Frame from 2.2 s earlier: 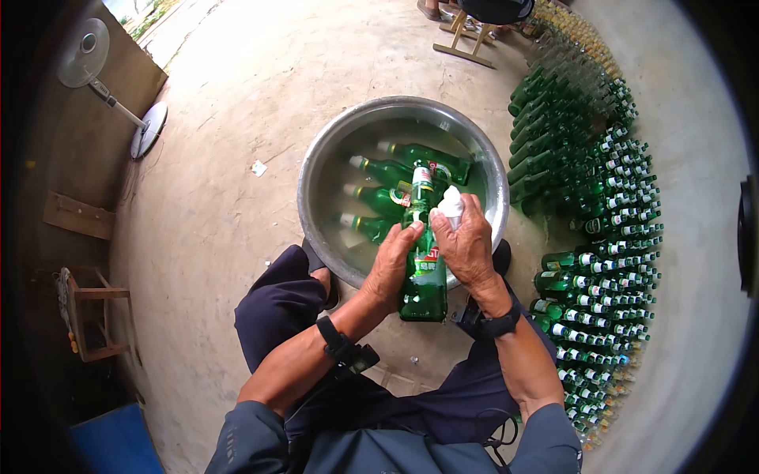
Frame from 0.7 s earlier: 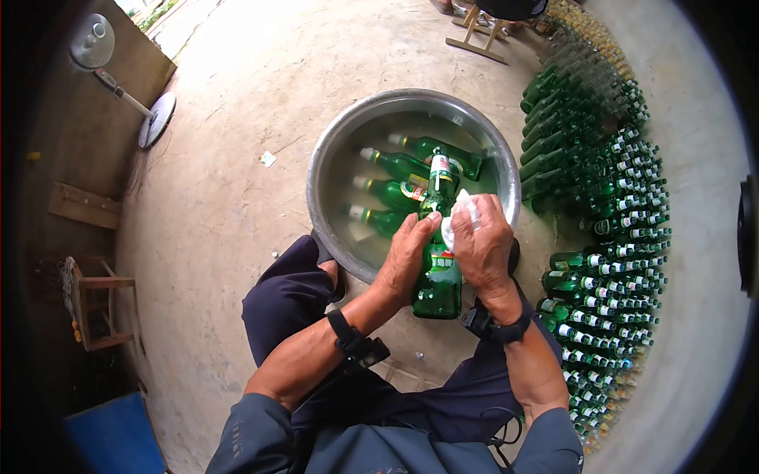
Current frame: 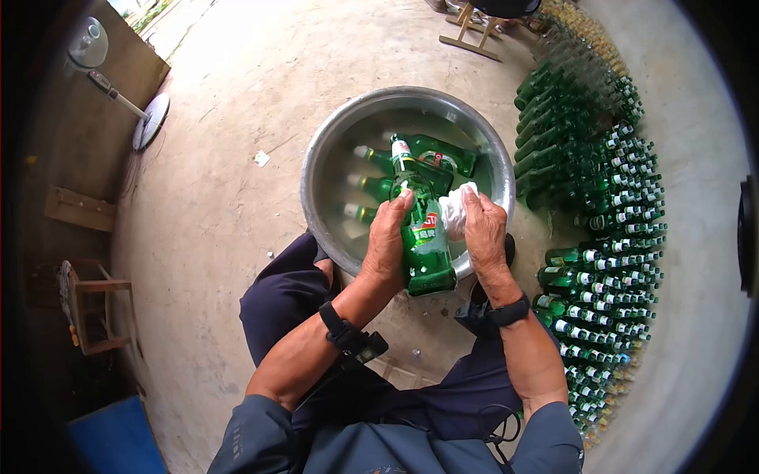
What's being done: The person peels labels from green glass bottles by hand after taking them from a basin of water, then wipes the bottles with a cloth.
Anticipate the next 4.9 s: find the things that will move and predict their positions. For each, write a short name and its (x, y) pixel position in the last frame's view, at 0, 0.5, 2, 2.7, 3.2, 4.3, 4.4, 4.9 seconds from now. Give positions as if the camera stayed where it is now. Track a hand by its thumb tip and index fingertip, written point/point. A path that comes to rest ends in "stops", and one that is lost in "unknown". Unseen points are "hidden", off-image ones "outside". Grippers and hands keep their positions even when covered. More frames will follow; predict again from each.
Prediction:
green glass beer bottle: (421, 225) (397, 217) (350, 214) (395, 225) (411, 233) (418, 229) (414, 226) (421, 230)
crumpled white cloth: (455, 210) (440, 210) (444, 227) (429, 219) (426, 221) (435, 226) (430, 241) (431, 230)
left hand: (404, 190)/(418, 192) (374, 179)/(391, 185) (321, 177)/(357, 178) (378, 196)/(402, 194) (394, 199)/(411, 200) (408, 192)/(419, 193) (403, 191)/(413, 194) (414, 192)/(421, 203)
right hand: (466, 184)/(453, 200) (445, 201)/(447, 200) (441, 228)/(452, 223) (436, 196)/(431, 198) (419, 228)/(422, 205) (435, 238)/(440, 229) (432, 254)/(436, 245) (434, 244)/(433, 233)

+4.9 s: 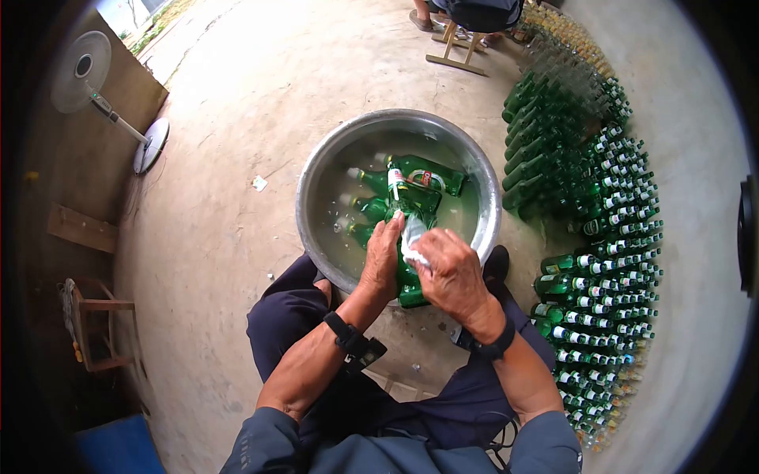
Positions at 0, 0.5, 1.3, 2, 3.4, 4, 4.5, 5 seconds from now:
green glass beer bottle: (407, 246) (418, 250) (420, 241) (433, 241) (442, 247) (434, 246) stops
crumpled white cloth: (414, 245) (424, 240) (440, 248) (468, 237) (470, 226) (454, 230) stops
left hand: (398, 211)/(406, 221) (408, 215)/(412, 225) (406, 213)/(417, 218) (427, 218)/(430, 202) (431, 216)/(430, 206) (424, 214)/(426, 205) stops
right hand: (418, 259)/(416, 248) (426, 246)/(426, 234) (433, 251)/(440, 232) (456, 227)/(464, 216) (464, 223)/(469, 214) (450, 228)/(453, 221) (453, 228)/(456, 221) (453, 221)/(455, 213)

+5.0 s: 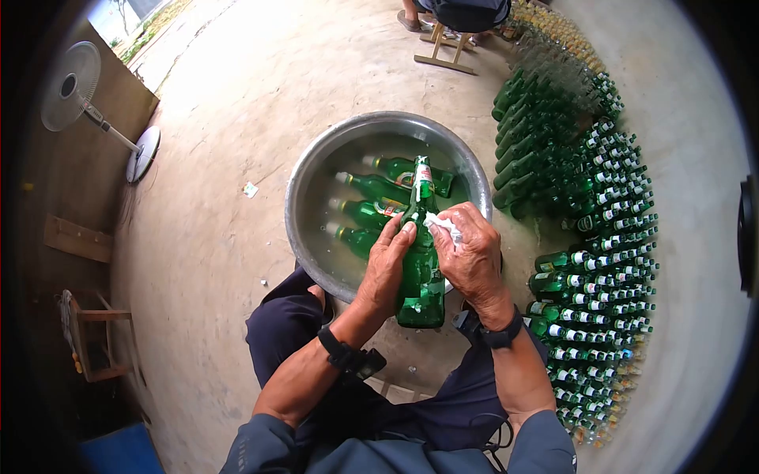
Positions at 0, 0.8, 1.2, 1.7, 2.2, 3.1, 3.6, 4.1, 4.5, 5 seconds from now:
green glass beer bottle: (421, 252) (410, 250) (405, 249) (404, 237) (408, 251) (413, 243) (395, 238) (399, 243) (399, 239) (380, 223)
crumpled white cloth: (444, 229) (431, 241) (421, 252) (425, 257) (442, 253) (439, 251) (428, 286) (412, 283) (399, 294) (427, 282)
left hand: (410, 224)/(414, 210) (400, 223)/(401, 209) (399, 225)/(395, 209) (394, 216)/(396, 200) (400, 216)/(409, 221) (400, 208)/(401, 219) (383, 202)/(390, 211) (387, 210)/(392, 218) (389, 208)/(393, 214) (361, 196)/(377, 193)
right hand: (439, 224)/(442, 217) (427, 241)/(429, 229) (415, 257)/(416, 244) (419, 258)/(420, 242) (428, 248)/(435, 232) (431, 248)/(432, 239) (420, 287)/(418, 279) (416, 284)/(408, 269) (413, 297)/(406, 284) (427, 284)/(423, 274)

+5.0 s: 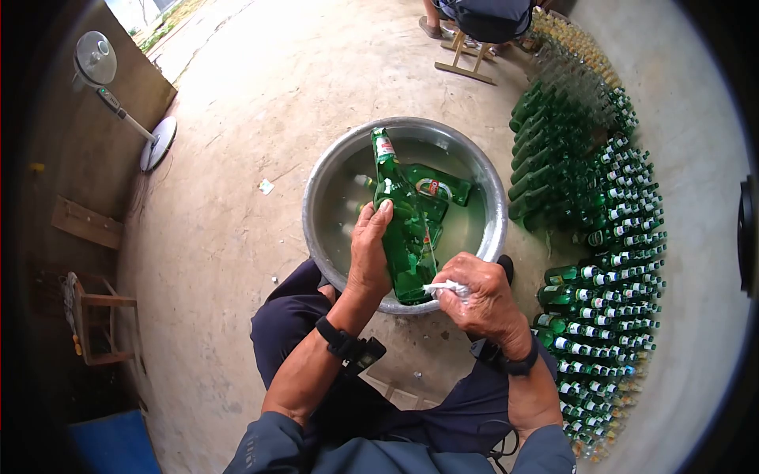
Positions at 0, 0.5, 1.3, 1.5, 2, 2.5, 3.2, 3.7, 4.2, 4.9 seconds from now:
green glass beer bottle: (402, 228) (413, 240) (407, 242) (415, 247) (416, 246) (418, 246) (415, 247) (418, 254) (427, 265) (424, 269)
crumpled white cloth: (446, 288) (440, 275) (438, 284) (440, 271) (440, 280) (440, 274) (437, 287) (437, 271) (446, 258) (444, 262)
left hand: (384, 200)/(400, 197) (404, 213)/(411, 217) (394, 210)/(409, 216) (401, 218)/(415, 222) (404, 213)/(416, 222) (407, 216)/(415, 221) (406, 215)/(411, 221) (409, 221)/(415, 228) (417, 235)/(420, 242) (420, 239)/(420, 246)
right hand: (445, 290)/(442, 280) (433, 271)/(438, 263) (431, 285)/(436, 277) (435, 270)/(439, 260) (436, 280)/(436, 269) (436, 273)/(436, 263) (434, 283)/(434, 272) (430, 270)/(429, 258) (440, 253)/(443, 245) (436, 261)/(442, 252)

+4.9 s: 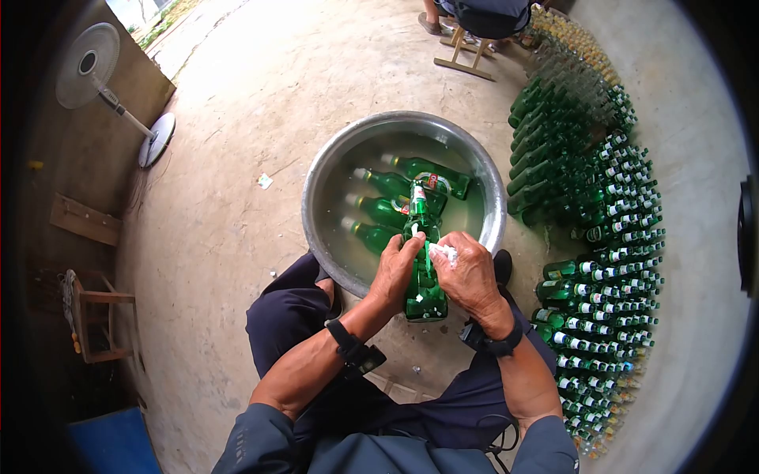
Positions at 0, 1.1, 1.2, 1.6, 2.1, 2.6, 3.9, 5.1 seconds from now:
green glass beer bottle: (423, 261) (415, 233) (413, 231) (409, 232) (381, 238) (382, 244) (401, 305) (407, 300)
crumpled white cloth: (444, 254) (450, 256) (449, 258) (448, 267) (430, 264) (424, 300) (431, 341) (405, 266)
left hand: (420, 231)/(420, 238) (422, 219)/(403, 200) (422, 220)/(400, 198) (419, 227)/(399, 196) (374, 221)/(371, 202) (359, 216)/(385, 212) (383, 270)/(406, 276) (390, 266)/(404, 267)
right hand: (435, 252)/(442, 244) (435, 248)/(439, 242) (435, 249)/(437, 242) (432, 256)/(429, 250) (424, 247)/(415, 258) (404, 292)/(400, 271) (401, 293)/(421, 316) (390, 267)/(399, 260)

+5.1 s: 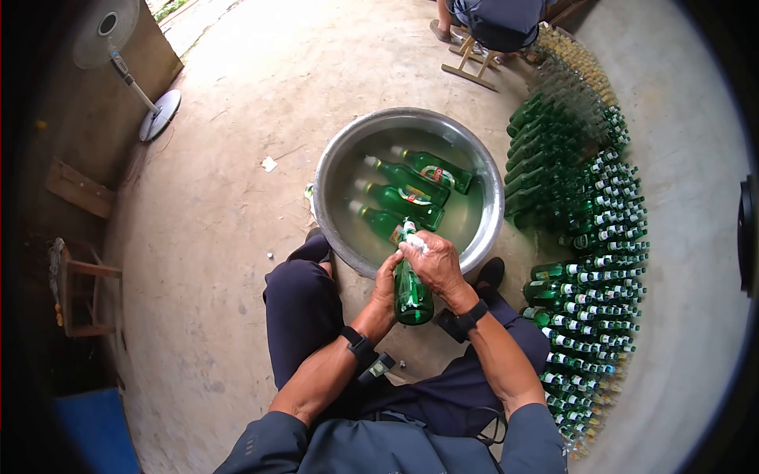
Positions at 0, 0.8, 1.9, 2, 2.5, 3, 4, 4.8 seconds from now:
green glass beer bottle: (412, 280) (412, 275) (417, 278) (417, 279) (423, 277) (422, 273) (426, 269) (430, 272)
crumpled white cloth: (416, 244) (418, 254) (422, 237) (424, 236) (431, 241) (428, 235) (453, 233) (450, 235)
left hand: (398, 247)/(410, 249) (398, 240)/(409, 243) (406, 244)/(420, 247) (407, 244)/(422, 248) (410, 246)/(425, 246) (407, 239)/(422, 240) (407, 235)/(428, 238) (409, 237)/(431, 242)
right hand: (403, 244)/(410, 238) (414, 236)/(415, 247) (417, 223)/(418, 238) (417, 225)/(420, 238) (418, 239)/(426, 237) (421, 239)/(423, 228) (458, 218)/(446, 223) (441, 228)/(446, 227)

